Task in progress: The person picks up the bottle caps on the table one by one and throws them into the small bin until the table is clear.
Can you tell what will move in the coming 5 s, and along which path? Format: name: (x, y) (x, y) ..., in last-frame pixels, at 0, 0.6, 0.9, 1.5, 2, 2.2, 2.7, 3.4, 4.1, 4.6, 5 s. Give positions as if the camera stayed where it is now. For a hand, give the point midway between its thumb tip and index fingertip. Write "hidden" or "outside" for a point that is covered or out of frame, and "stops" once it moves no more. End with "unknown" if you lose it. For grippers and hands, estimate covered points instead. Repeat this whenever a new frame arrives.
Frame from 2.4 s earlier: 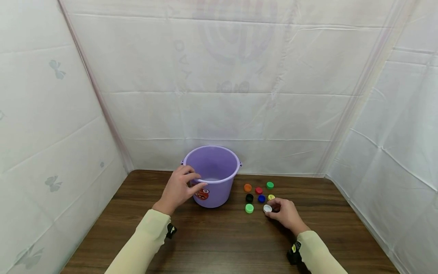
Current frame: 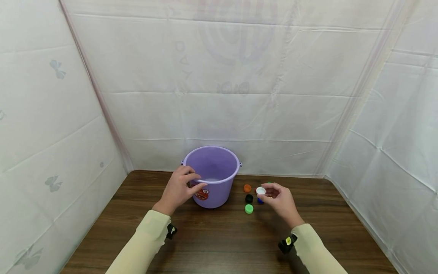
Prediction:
white bottle cap: (261, 191) (255, 185) (252, 180) (244, 169) (239, 164) (236, 163) (232, 159) (229, 157) hidden hidden hidden
right hand: (255, 192) (249, 185) (245, 182) (237, 170) (232, 165) (229, 164) (225, 160) (221, 157) (220, 155) (222, 156) (229, 160)

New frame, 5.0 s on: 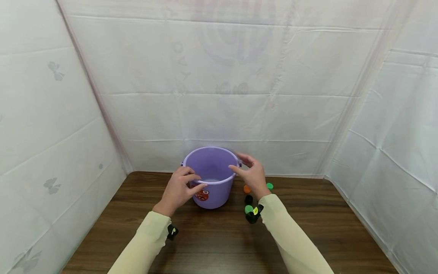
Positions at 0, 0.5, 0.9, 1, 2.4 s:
right hand: (228, 161) (235, 171) (237, 180) (237, 183) (241, 207)

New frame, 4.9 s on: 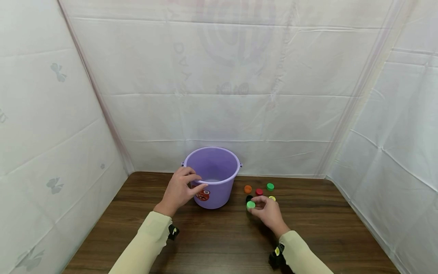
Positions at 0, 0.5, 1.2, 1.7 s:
light green bottle cap: (250, 205) (251, 201) (250, 193) (250, 189)
right hand: (245, 207) (244, 202) (243, 195) (243, 190)

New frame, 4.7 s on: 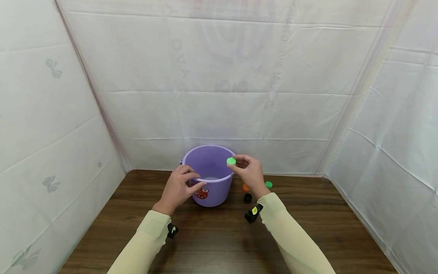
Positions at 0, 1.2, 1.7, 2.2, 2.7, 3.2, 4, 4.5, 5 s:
light green bottle cap: (231, 161) (224, 158) (220, 177) hidden hidden hidden hidden hidden hidden
right hand: (224, 163) (217, 159) (215, 156) (216, 157) (220, 159) (230, 164) (240, 171) (247, 177) (255, 183)

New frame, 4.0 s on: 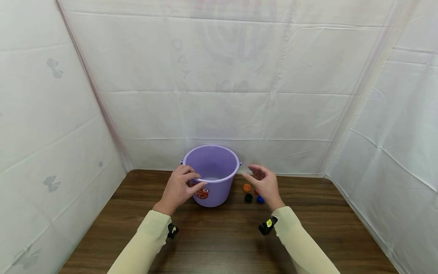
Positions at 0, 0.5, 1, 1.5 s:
right hand: (241, 172) (247, 177) (255, 183) (263, 188)

